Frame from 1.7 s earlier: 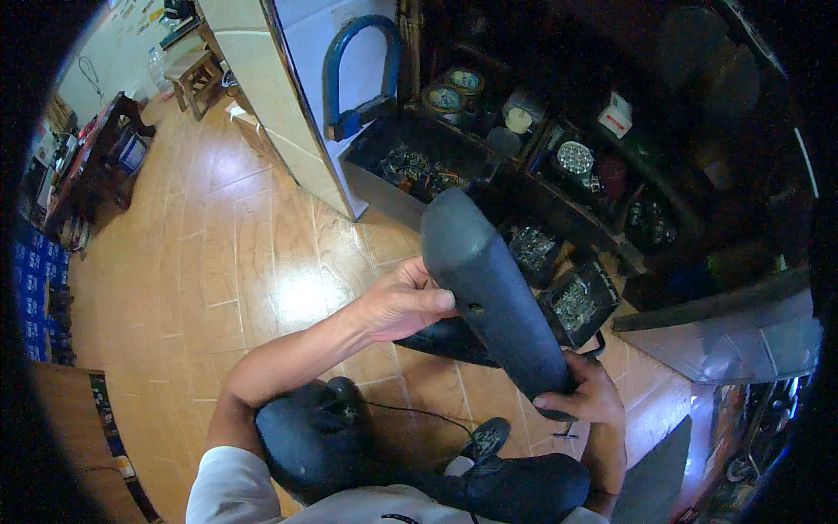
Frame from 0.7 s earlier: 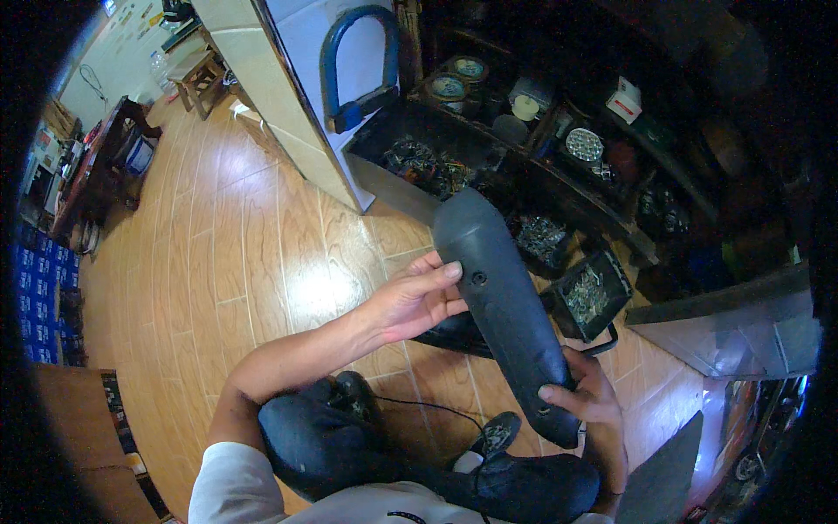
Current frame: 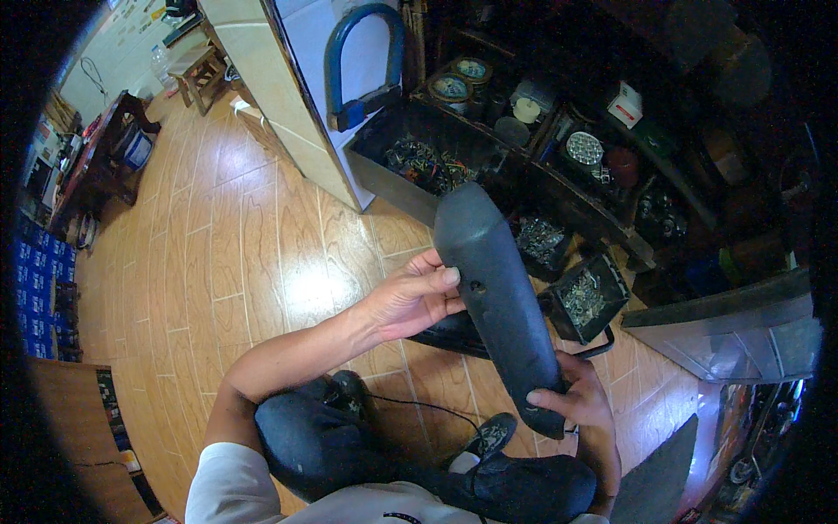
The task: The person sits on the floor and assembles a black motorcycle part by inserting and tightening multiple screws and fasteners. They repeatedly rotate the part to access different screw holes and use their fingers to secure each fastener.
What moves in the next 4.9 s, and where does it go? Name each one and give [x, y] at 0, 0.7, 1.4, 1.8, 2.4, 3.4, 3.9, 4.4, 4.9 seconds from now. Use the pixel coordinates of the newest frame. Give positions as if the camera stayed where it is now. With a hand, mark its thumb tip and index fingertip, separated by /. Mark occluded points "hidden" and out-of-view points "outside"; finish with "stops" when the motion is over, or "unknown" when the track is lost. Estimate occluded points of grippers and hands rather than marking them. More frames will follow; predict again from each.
black plastic exhaust heat shield: [500, 307] [499, 312] [494, 311] [489, 309] [448, 325] [490, 324] [477, 325] [478, 329] [439, 341]
left hand: [448, 274]/[470, 251] [454, 263]/[471, 253] [459, 258]/[475, 253] [462, 270]/[473, 255] [431, 275]/[441, 273] [483, 291]/[492, 281] [471, 302]/[470, 267] [472, 297]/[477, 264] [421, 299]/[427, 285]
right hand: [527, 400]/[532, 361] [526, 396]/[528, 358] [518, 385]/[525, 343] [502, 380]/[506, 342] [489, 369]/[487, 348] [505, 315]/[507, 286] [489, 319]/[495, 292] [502, 308]/[502, 287] [445, 342]/[440, 325]

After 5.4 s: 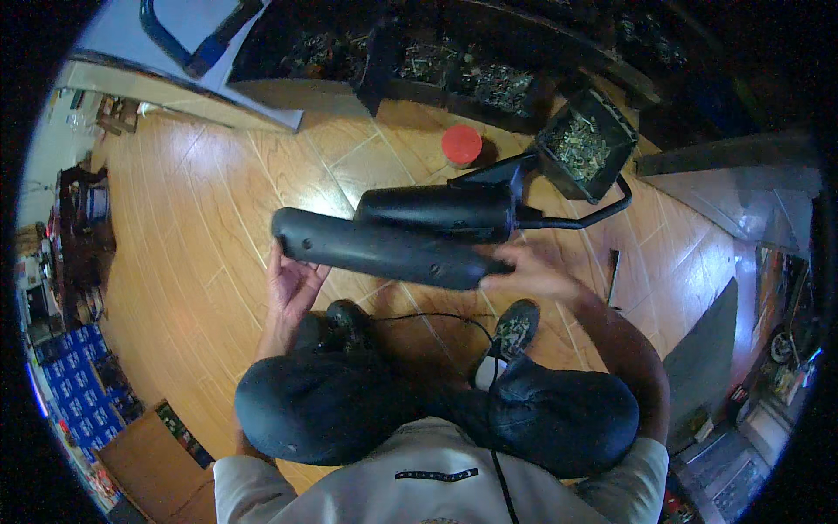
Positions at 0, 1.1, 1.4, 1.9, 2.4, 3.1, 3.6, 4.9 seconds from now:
black plastic exhaust heat shield: [386, 252] [445, 231] [438, 232] [425, 243] [411, 223] [443, 209] [485, 200] [471, 195]
left hand: [277, 239]/[300, 231] [368, 250]/[377, 250] [371, 250]/[379, 248] [295, 244]/[354, 236] [251, 269]/[304, 196] [257, 257]/[314, 181] [248, 232]/[341, 176] [345, 248]/[352, 207]
right hand: [483, 287]/[481, 264] [533, 241]/[538, 213] [517, 235]/[527, 212] [540, 249]/[547, 223] [573, 221]/[584, 215] [609, 223]/[604, 201] [661, 198]/[669, 173] [615, 227]/[629, 213]

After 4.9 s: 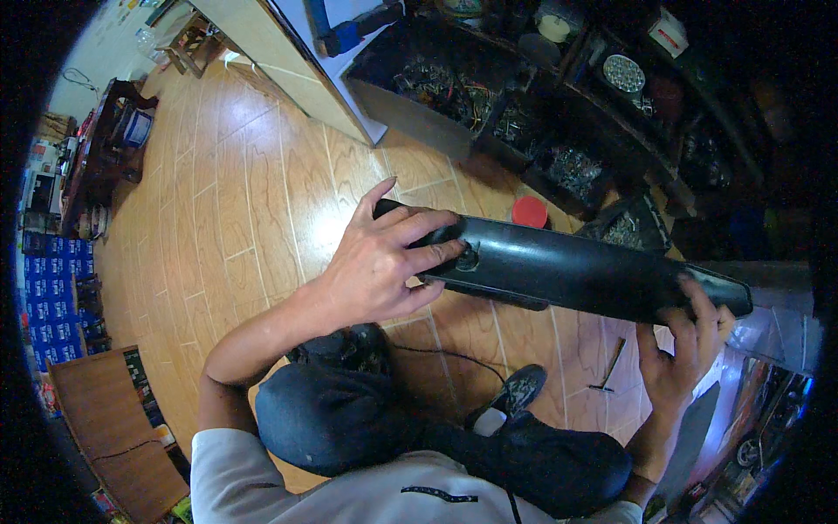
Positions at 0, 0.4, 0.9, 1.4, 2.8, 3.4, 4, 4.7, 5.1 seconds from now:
black plastic exhaust heat shield: [563, 270] [532, 305] [518, 318] [517, 324] [515, 322] [522, 320] [504, 313] [511, 281] [507, 274]
left hand: [432, 280]/[456, 247] [445, 319]/[469, 292] [449, 323]/[476, 311] [446, 329]/[474, 315] [442, 321]/[480, 305] [437, 334]/[482, 306] [440, 286]/[479, 274] [414, 200]/[460, 251] [370, 185]/[451, 224]
right hand: [652, 319]/[668, 310] [623, 325]/[635, 272] [619, 323]/[622, 276] [618, 324]/[621, 279] [621, 320]/[629, 277] [631, 332]/[648, 289] [601, 362]/[608, 279] [598, 368]/[573, 333] [588, 357]/[568, 327]

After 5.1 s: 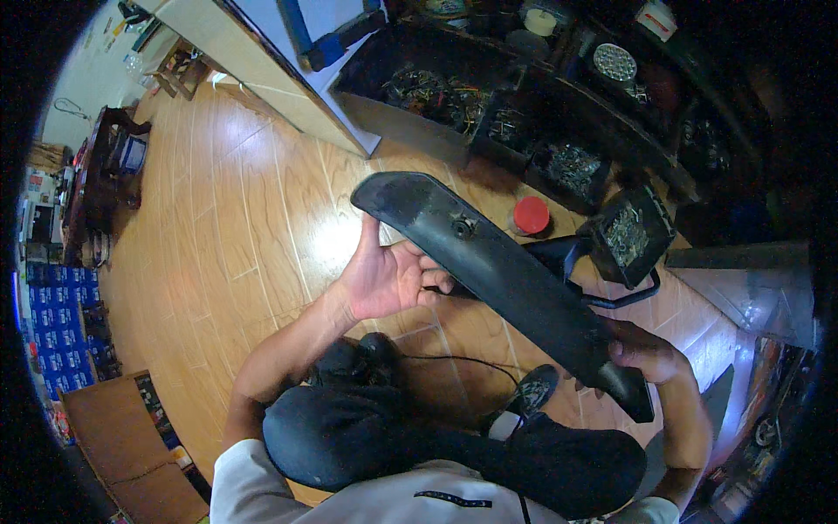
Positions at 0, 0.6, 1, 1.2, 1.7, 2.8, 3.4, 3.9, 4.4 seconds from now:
black plastic exhaust heat shield: [513, 282] [477, 270] [468, 274] [472, 275] [469, 272] [495, 239] [490, 245] [490, 242] [441, 260]
left hand: [367, 201]/[452, 236] [388, 215]/[398, 203] [360, 213]/[381, 202] [357, 212]/[377, 200] [368, 211]/[379, 200] [424, 234]/[434, 213] [418, 241]/[427, 219] [415, 235]/[421, 213] [390, 231]/[413, 198]
right hand: [601, 358]/[579, 328] [588, 280]/[549, 308] [576, 322]/[542, 294] [573, 325]/[539, 291] [561, 315]/[540, 303] [576, 269]/[578, 249] [575, 267]/[582, 250] [576, 287]/[603, 257] [550, 382]/[527, 318]

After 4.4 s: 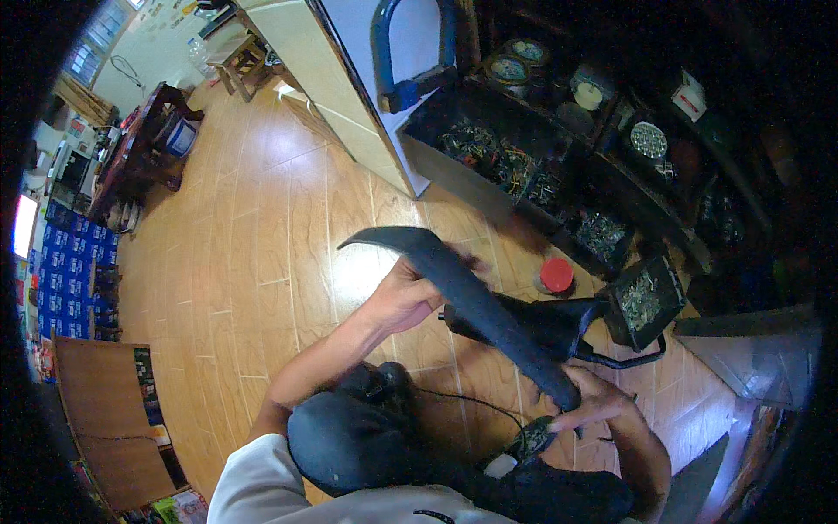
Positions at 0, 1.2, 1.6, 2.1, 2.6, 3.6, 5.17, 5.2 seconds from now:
black plastic exhaust heat shield: [478, 301] [518, 283] [518, 283] [518, 284] [516, 284] [514, 284] [505, 287] [505, 287]
left hand: [442, 268]/[464, 243] [440, 277]/[462, 256] [442, 279]/[462, 259] [446, 275]/[467, 259] [447, 272]/[465, 256] stops
right hand: [554, 424]/[542, 365] [598, 359]/[627, 305] [594, 357]/[626, 306] [591, 360]/[624, 307] [588, 362]/[621, 306] [585, 364]/[616, 307] [557, 374]/[589, 315] [556, 374]/[589, 315]

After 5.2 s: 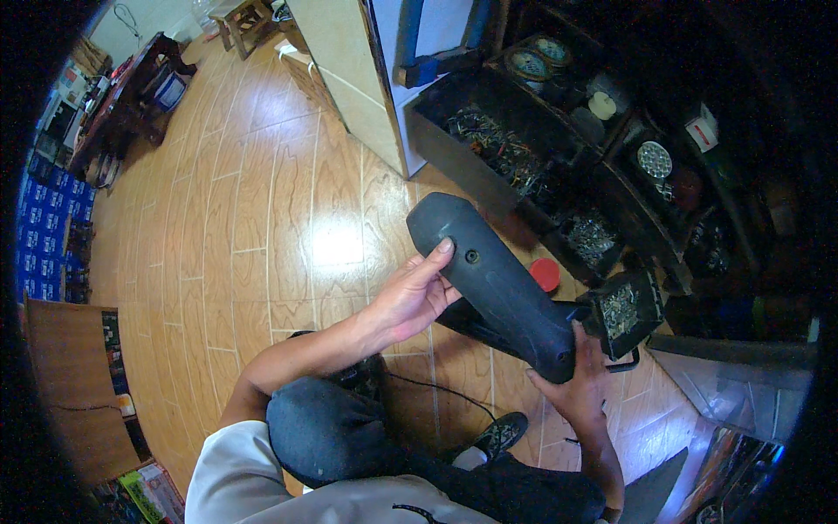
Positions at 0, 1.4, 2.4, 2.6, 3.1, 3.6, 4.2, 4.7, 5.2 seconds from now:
black plastic exhaust heat shield: [499, 284] [462, 300] [471, 328] [471, 323] [500, 300] [508, 304] [530, 308] [502, 307] [491, 295]
left hand: [441, 241]/[467, 244] [430, 248]/[438, 250] [446, 271]/[466, 282] [447, 275]/[464, 287] [474, 263]/[500, 266] [462, 257]/[495, 264] [496, 236]/[509, 221] [483, 237]/[485, 219] [459, 235]/[470, 235]
right hand: [537, 375]/[577, 322] [476, 391]/[509, 339] outside outside/[659, 498] [477, 373]/[529, 301] [493, 366]/[540, 288] [586, 320]/[503, 297] [555, 331]/[481, 307] [468, 327]/[512, 264]

